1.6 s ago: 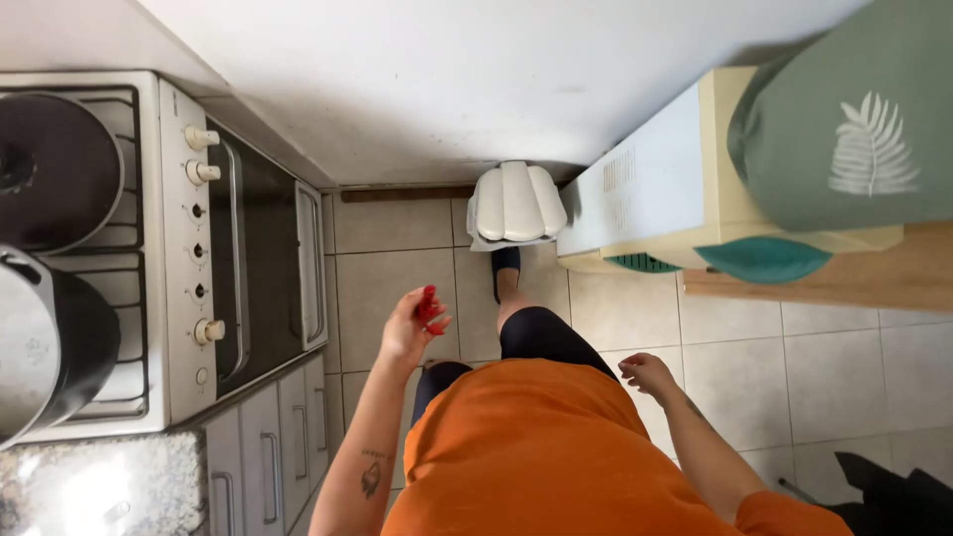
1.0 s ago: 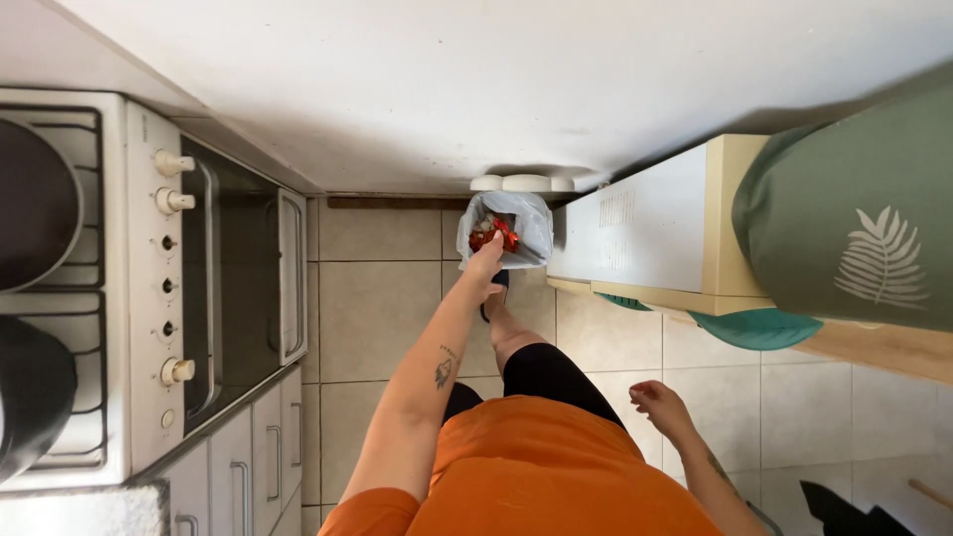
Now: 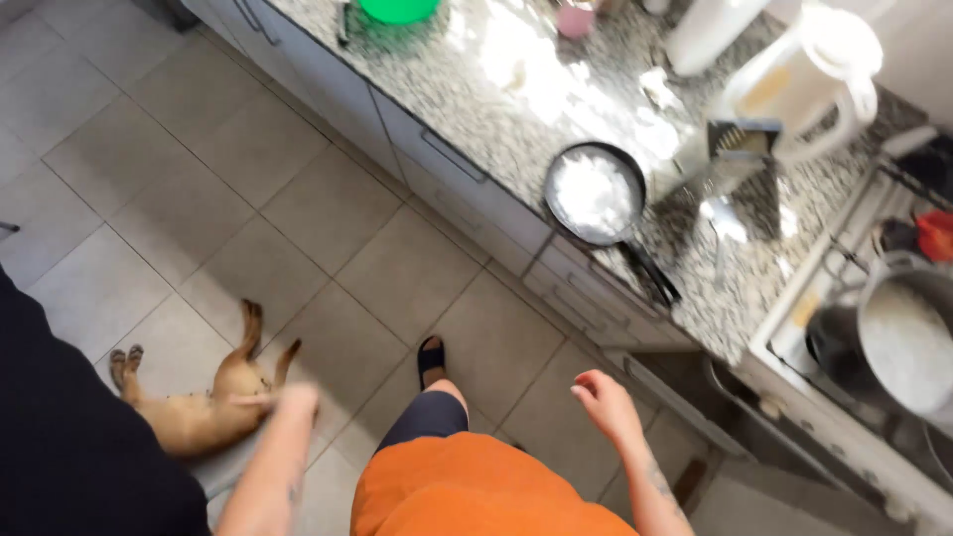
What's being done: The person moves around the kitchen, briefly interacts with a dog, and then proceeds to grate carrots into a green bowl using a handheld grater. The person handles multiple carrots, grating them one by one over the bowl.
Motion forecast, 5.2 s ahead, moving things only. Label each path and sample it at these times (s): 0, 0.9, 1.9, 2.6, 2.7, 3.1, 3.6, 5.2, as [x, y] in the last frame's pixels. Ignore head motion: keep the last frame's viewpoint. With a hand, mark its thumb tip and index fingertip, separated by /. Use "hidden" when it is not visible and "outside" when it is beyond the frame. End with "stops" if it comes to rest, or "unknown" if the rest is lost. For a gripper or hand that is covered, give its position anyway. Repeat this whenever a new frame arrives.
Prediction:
crumpled clear plastic wrapper: [521, 74] [537, 20] [553, 216] outside outside outside outside hidden
left hand: [349, 391]/[327, 367] [334, 217]/[340, 221] [546, 229]/[550, 248] outside outside outside outside unknown
right hand: [574, 390]/[575, 385] [545, 37]/[541, 52] [546, 249]/[555, 241] outside outside outside outside [282, 300]/[284, 299]

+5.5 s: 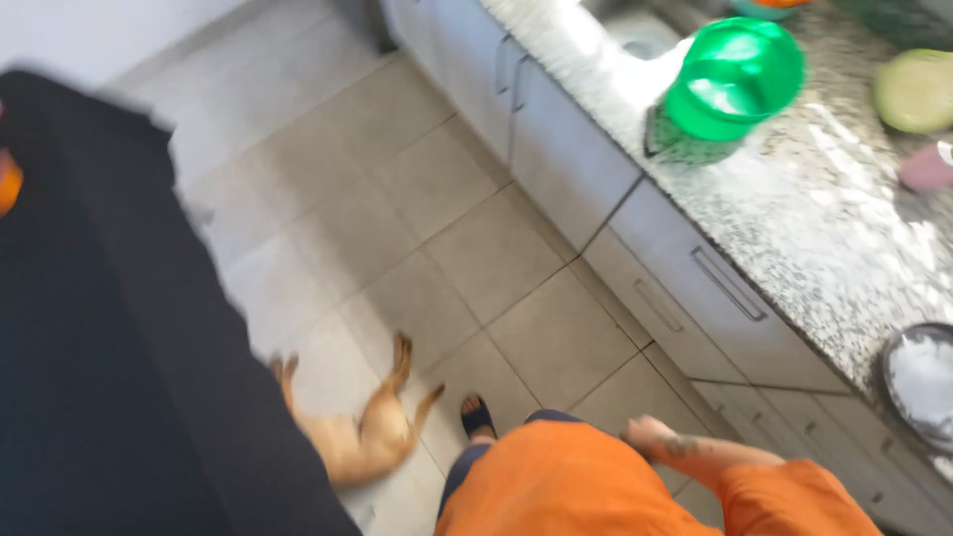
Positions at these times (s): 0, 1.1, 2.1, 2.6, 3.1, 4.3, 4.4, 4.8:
left hand: [430, 516]/[396, 469] [476, 63]/[483, 65] outside outside outside outside outside outside
right hand: [630, 448]/[636, 450] outside outside outside [705, 62]/[722, 98] outside outside [932, 144]/outside

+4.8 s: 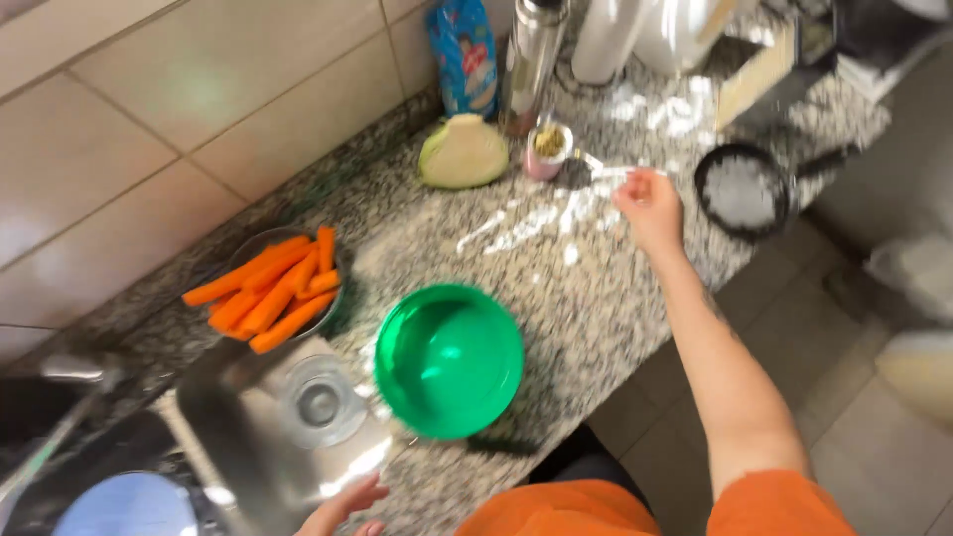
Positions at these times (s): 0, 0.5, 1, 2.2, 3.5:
steel thermos: [530, 63] [561, 15] [673, 101] [636, 120] [587, 31]
left hand: [378, 523]/[374, 476] [526, 418]/[511, 389] [529, 402]/[518, 367] [521, 407]/[506, 374] [522, 398]/[507, 366]
right hand: [618, 193]/[630, 175] [540, 58]/outside [654, 125]/[637, 55] [646, 155]/[610, 98] [567, 68]/outside

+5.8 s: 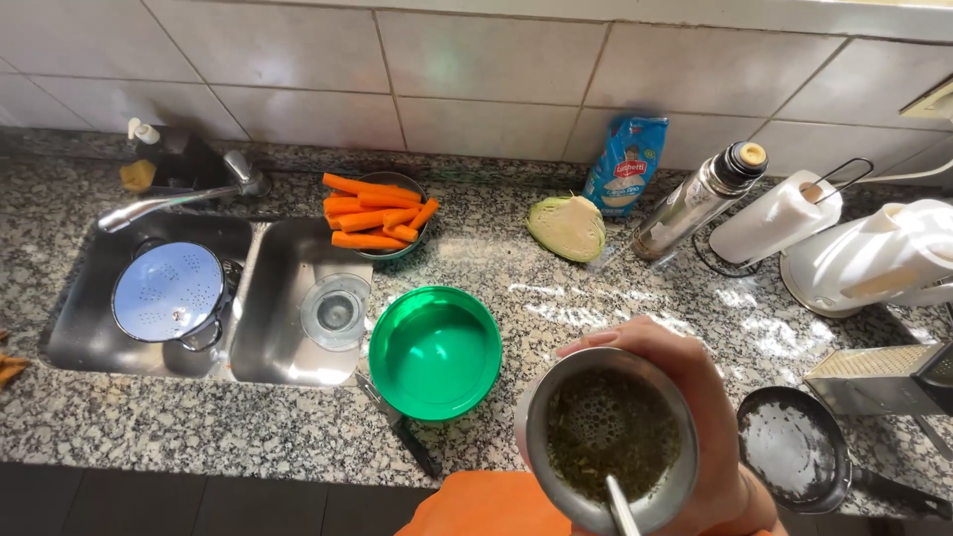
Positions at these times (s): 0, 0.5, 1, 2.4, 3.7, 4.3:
pink mate cup with metal straw: [605, 438] [622, 445] [608, 417] hidden hidden hidden
right hand: [592, 513]/[615, 338] [657, 526]/[628, 351] [588, 503]/[621, 336] [347, 460]/[354, 430] outside outside

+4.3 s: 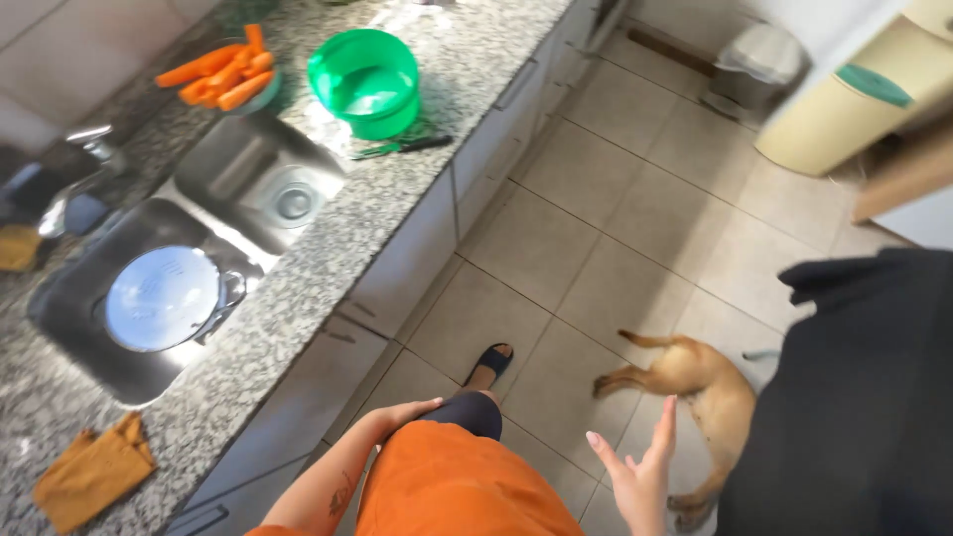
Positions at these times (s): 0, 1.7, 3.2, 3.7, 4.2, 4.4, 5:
right hand: [596, 437]/[672, 400] outside outside outside outside outside outside

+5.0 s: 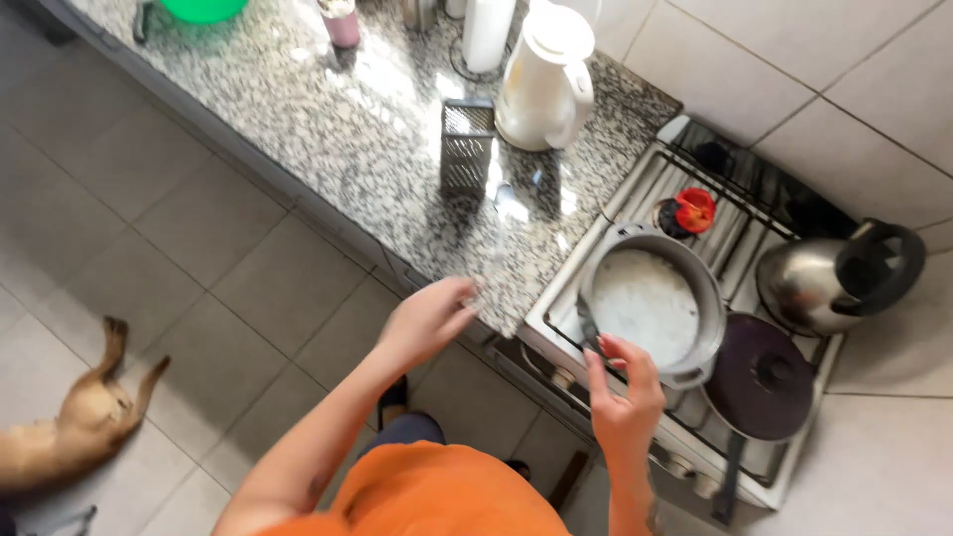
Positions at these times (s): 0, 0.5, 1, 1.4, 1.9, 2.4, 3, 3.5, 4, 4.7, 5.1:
white electric kettle: [545, 77] [545, 77] [577, 77] [562, 98] stops
metal box grater with black handle: [466, 146] [466, 146] [466, 146] [461, 133] [238, 49] outside outside stops
left hand: [480, 312]/[480, 300] [264, 295]/[276, 288] [312, 197]/[320, 188] [437, 121]/[432, 67] [158, 7]/[150, 16] outside outside outside outside outside outside
right hand: [594, 351]/[606, 338] [526, 87]/[573, 65] [585, 74]/[614, 61] [583, 61]/[625, 7] [308, 53]/[311, 35] outside outside outside [80, 0]/[104, 6] outside outside

